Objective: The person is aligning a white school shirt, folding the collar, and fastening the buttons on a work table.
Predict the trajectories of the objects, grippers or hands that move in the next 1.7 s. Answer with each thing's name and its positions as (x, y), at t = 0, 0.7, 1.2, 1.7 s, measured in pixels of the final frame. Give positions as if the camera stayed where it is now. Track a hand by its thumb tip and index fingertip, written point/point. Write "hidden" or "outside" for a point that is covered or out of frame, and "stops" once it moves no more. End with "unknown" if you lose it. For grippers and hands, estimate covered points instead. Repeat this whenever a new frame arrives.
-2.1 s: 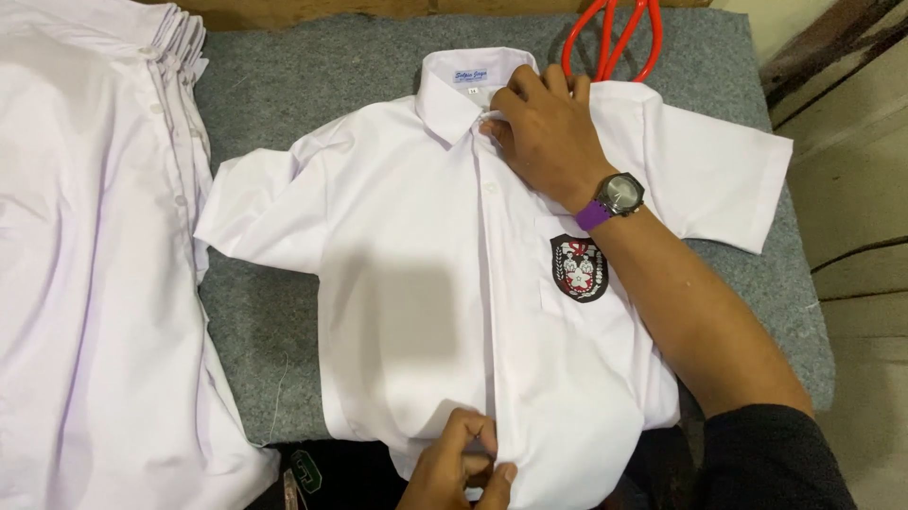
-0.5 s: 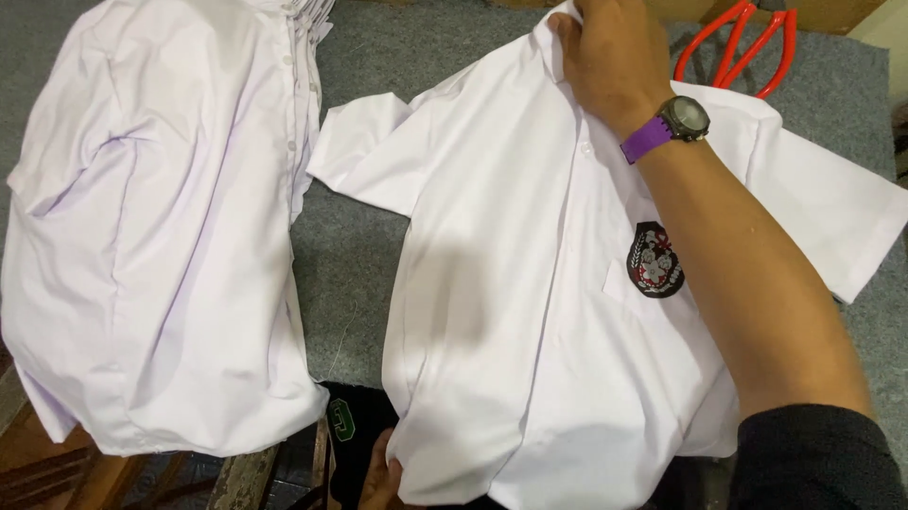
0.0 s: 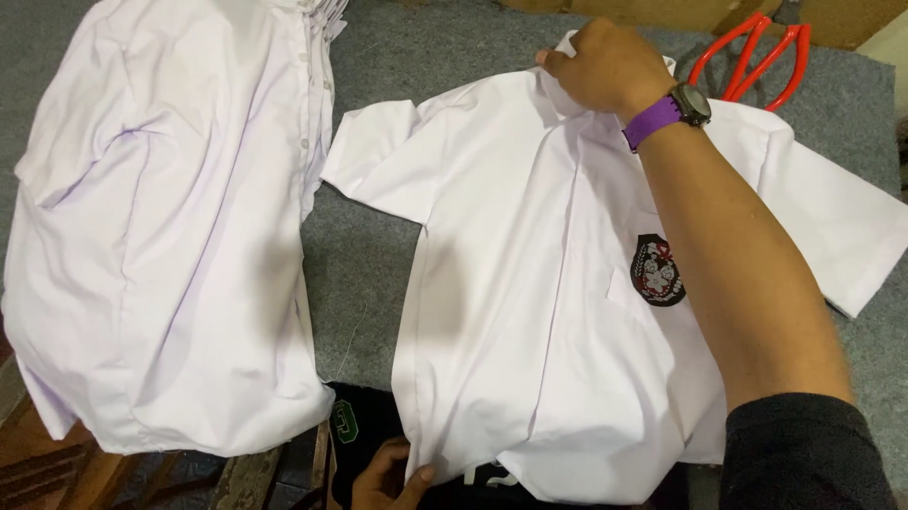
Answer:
left hand: (429, 467)/(423, 457) (404, 450)/(394, 413) (326, 386)/(325, 354) (358, 114)/(353, 118)
right hand: (538, 52)/(583, 83) (476, 72)/(486, 42) (372, 77)/(372, 79) (478, 77)/(500, 91)

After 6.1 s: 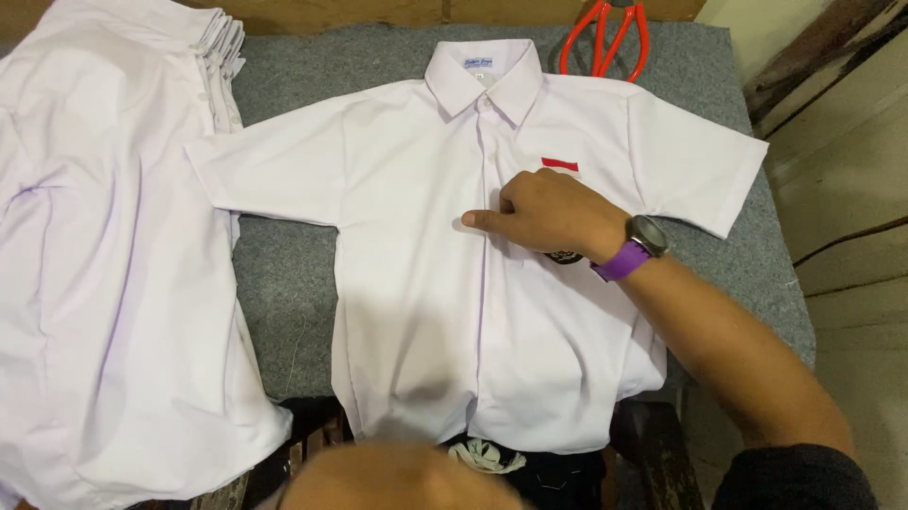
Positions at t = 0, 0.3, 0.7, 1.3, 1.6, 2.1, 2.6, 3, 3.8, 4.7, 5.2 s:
white short-sleeved school shirt with badge: (487, 231) (498, 225) (499, 219) (500, 217) (499, 215) (496, 211) (497, 209) (496, 207) (489, 210) stops
right hand: (476, 218)/(513, 236) (498, 211)/(519, 230) (525, 225)/(528, 233) (521, 223)/(534, 233) (518, 217)/(528, 230) (501, 213)/(516, 215) (507, 213)/(505, 220) (502, 210)/(494, 212) (495, 217)/(494, 211) (498, 220)/(497, 213) (495, 225)/(498, 219)

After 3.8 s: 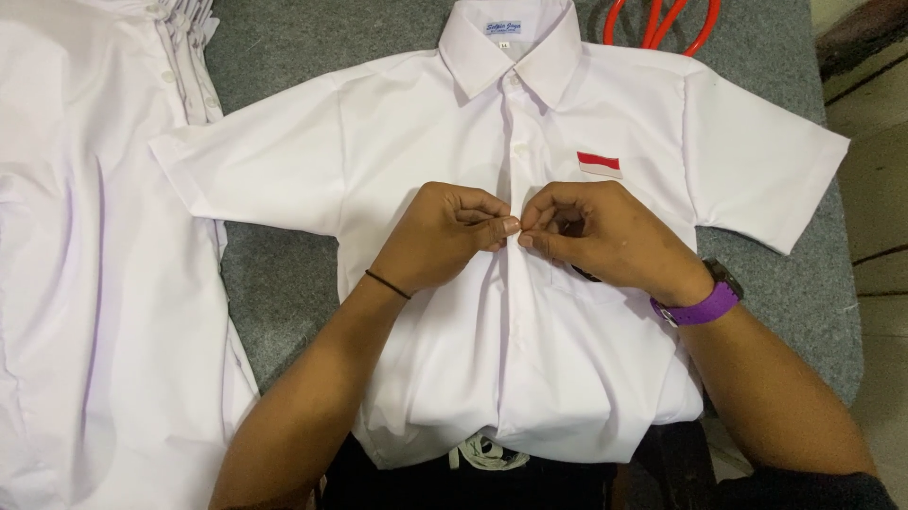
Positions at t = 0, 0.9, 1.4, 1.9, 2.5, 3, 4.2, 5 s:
left hand: (510, 227)/(518, 220) (508, 225)/(518, 224) (510, 229)/(522, 225) (513, 229)/(518, 222) (511, 231)/(493, 197) (509, 246)/(496, 194) (515, 241)/(506, 201) (505, 232)/(481, 192)

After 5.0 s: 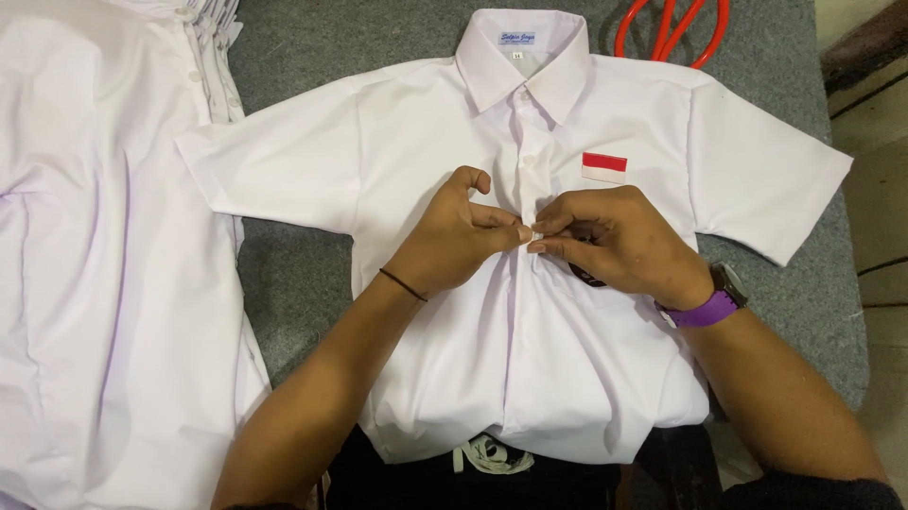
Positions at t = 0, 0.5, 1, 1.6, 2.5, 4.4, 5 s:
left hand: (517, 232)/(493, 193) (513, 232)/(494, 190) (516, 238)/(501, 189) (515, 241)/(507, 193) (537, 278)/(505, 228) outside/(526, 503) (356, 102)/(329, 77)
right hand: (536, 246)/(542, 233) (543, 234)/(543, 224) (535, 247)/(529, 227) (538, 241)/(560, 203) (520, 84)/(531, 73) (576, 56)/(590, 10) (745, 81)/(758, 90)

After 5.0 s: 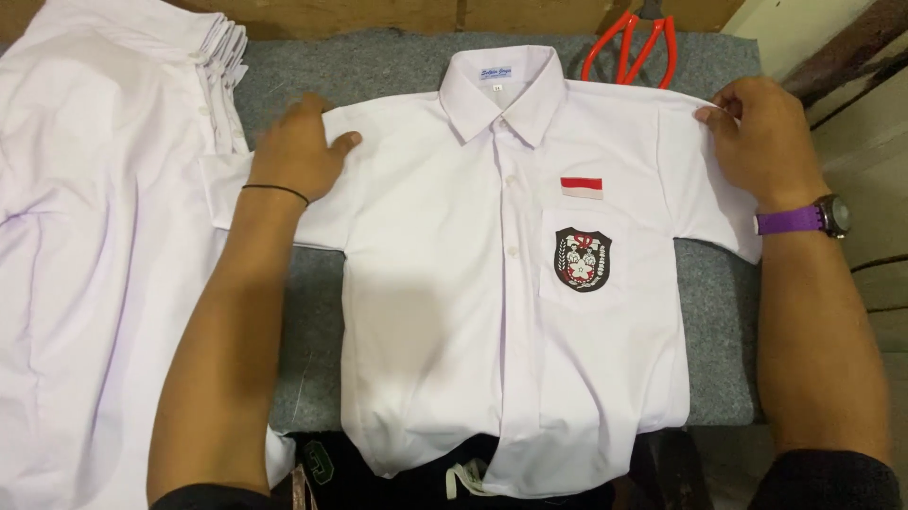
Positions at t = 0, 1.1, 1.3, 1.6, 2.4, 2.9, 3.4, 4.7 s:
left hand: (351, 133)/(327, 112) (498, 172)/(467, 152) (508, 153)/(469, 112) (498, 155)/(464, 129) (510, 91)/(502, 91) (514, 142)/(506, 47) (505, 241)/(471, 187) (494, 491)/(524, 467)
right hand: (703, 111)/(717, 118) (654, 188)/(679, 243) (662, 193)/(672, 216) (669, 193)/(678, 213) (528, 302)/(522, 229) (514, 323)/(505, 244) (553, 226)/(529, 195) (519, 217)/(521, 191)

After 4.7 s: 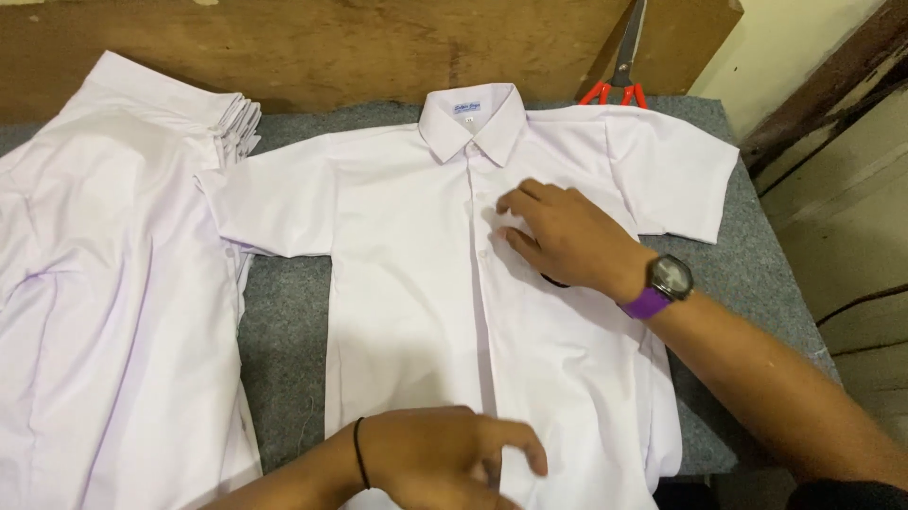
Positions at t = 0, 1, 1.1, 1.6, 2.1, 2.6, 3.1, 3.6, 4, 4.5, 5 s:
white short-sleeved school shirt with badge: (484, 272) (501, 279) (501, 275) (495, 273) stops
left hand: (504, 498)/(533, 478) (502, 341)/(510, 305) (498, 343)/(506, 322) (461, 347)/(469, 331) (496, 340)/(499, 332) (490, 343)/(483, 340) (492, 342)/(498, 328) (502, 342)/(497, 332) (497, 333)/(487, 316) (493, 326)/(481, 309) (490, 326)/(481, 310)
right hand: (503, 234)/(502, 212) (532, 314)/(553, 324) (539, 308)/(559, 318) (548, 308)/(567, 318) (551, 315)/(558, 322) (526, 335)/(536, 334) (522, 338)/(536, 338) (528, 330)/(549, 330) (519, 337)/(532, 340) (525, 338)/(518, 343) (520, 331)/(504, 329)

